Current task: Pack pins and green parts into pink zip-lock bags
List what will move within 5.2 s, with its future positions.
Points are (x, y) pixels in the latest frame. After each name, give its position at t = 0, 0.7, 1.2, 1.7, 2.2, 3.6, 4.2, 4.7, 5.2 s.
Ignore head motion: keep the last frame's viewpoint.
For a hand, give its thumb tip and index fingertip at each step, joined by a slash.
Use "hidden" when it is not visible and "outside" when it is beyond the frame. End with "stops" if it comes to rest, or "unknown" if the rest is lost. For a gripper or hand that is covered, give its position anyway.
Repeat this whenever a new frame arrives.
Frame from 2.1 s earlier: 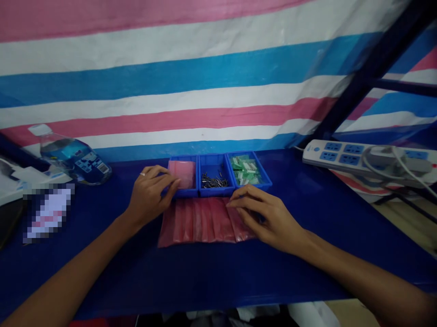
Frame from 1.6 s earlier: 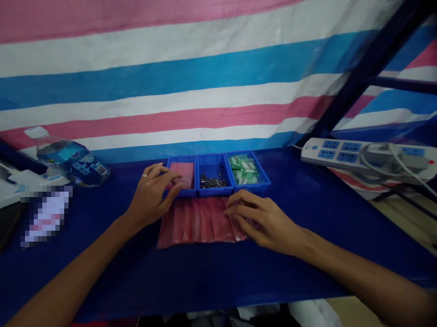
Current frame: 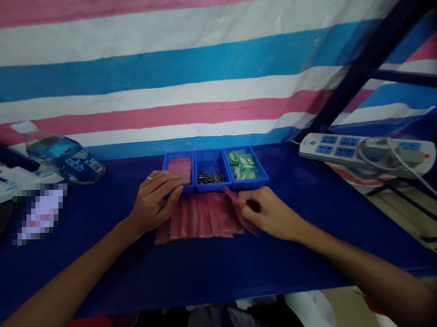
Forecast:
pink zip-lock bag: (240, 211) (204, 193) (201, 192) (207, 182) (196, 205) (220, 212) (174, 164) (176, 171) (176, 170)
left hand: (180, 191)/(189, 186) (201, 208)/(204, 188) (198, 203)/(193, 196) (187, 189)/(186, 181) (178, 194)/(178, 188) (198, 200)/(193, 192) (172, 174)/(164, 158) (175, 176)/(176, 168) (177, 183)/(181, 180)
right hand: (241, 208)/(250, 218) (239, 198)/(238, 200) (238, 199)/(242, 192) (248, 187)/(249, 184) (249, 195)/(245, 183) (272, 200)/(238, 209) (239, 206)/(225, 190) (238, 207)/(225, 191) (238, 209)/(224, 201)

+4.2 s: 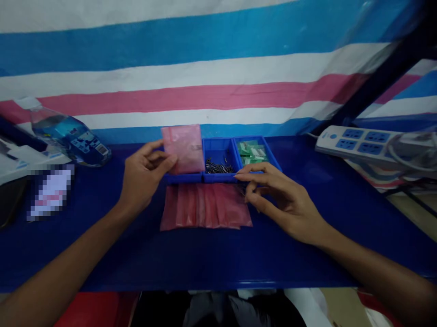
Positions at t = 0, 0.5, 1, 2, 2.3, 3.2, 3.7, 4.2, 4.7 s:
pink zip-lock bag: (234, 205) (234, 205) (234, 205) (216, 213) (187, 215) (199, 212) stops
left hand: (181, 160)/(173, 143) (183, 162)/(184, 155) (185, 170)/(188, 168) (210, 217)/(218, 195) (195, 195)/(199, 201) (186, 195)/(208, 200) (185, 197)/(209, 201) stops
right hand: (252, 198)/(237, 180) (250, 199)/(237, 182) (249, 201)/(235, 192) (264, 214)/(247, 207) (248, 197)/(239, 188) (254, 198)/(245, 199) (250, 188)/(239, 177) (246, 198)/(243, 200) (251, 188)/(240, 182)

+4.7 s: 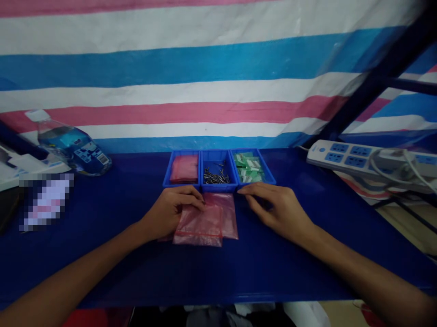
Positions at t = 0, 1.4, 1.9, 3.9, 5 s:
pink zip-lock bag: (199, 223) (211, 231) (225, 177) (201, 185) (185, 166)
left hand: (183, 208)/(208, 212) (216, 226)/(216, 219) (196, 189)/(196, 182) (191, 187)/(191, 188) (177, 169)/(175, 162)
right hand: (247, 198)/(237, 192) (230, 231)/(222, 222) (251, 195)/(245, 193) unknown

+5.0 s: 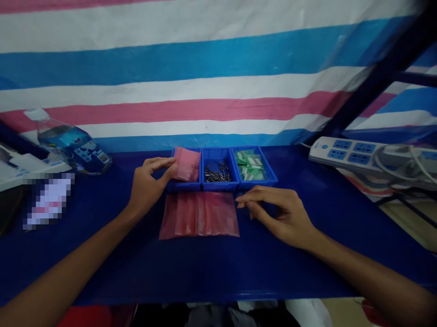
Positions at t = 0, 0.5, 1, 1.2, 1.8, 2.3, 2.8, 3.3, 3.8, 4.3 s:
pink zip-lock bag: (222, 214) (222, 214) (222, 214) (222, 214) (222, 214) (222, 214) (222, 214) (222, 214) (234, 210) (229, 184)
left hand: (177, 168)/(175, 160) (178, 172)/(169, 154) (178, 173)/(173, 153) (181, 173)/(177, 159) (184, 174)/(188, 166) (185, 176)/(193, 171) (204, 187)/(208, 177) (196, 184)/(199, 169) (199, 188)/(200, 164) (204, 214)/(208, 182)
right hand: (248, 206)/(238, 204) (249, 210)/(237, 206) (249, 207)/(237, 205) (249, 209)/(237, 206) (223, 248)/(207, 223) (186, 249)/(170, 222) (234, 187)/(225, 180) (227, 240)/(225, 214) (247, 214)/(242, 219) (269, 190)/(259, 172)

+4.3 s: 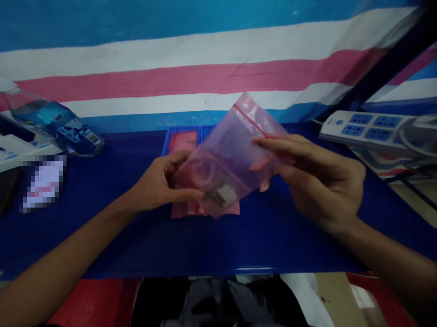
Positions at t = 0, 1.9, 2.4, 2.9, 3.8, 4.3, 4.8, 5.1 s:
pink zip-lock bag: (231, 159) (220, 161) (224, 153) (211, 162) (180, 139) (185, 139) stops
pink zip-lock bag: (231, 209) (231, 209) (231, 209) (231, 209) (231, 209) (231, 209) (221, 194) (223, 191)
right hand: (279, 168)/(268, 144) (268, 179)/(261, 169) (278, 180)/(290, 172) unknown

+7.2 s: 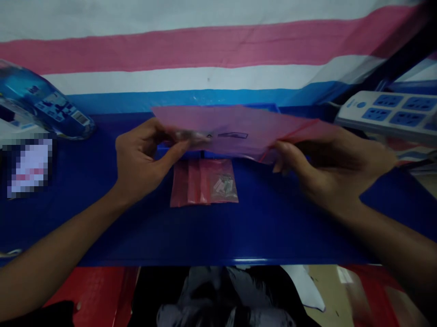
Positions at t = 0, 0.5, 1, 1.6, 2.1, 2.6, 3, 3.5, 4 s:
pink zip-lock bag: (236, 133) (229, 131) (221, 119) (234, 133) (176, 102) (177, 114) (183, 119) stops
pink zip-lock bag: (223, 182) (223, 182) (223, 182) (223, 182) (223, 182) (223, 182) (225, 184) (226, 171) (223, 169)
right hand: (275, 151)/(280, 142) (282, 159)/(274, 145) (282, 149)/(281, 141) (256, 171)/(243, 149) (263, 161)/(249, 137) (256, 160)/(243, 154) (233, 192)/(217, 178) (238, 185)/(216, 159) (236, 186)/(225, 176)

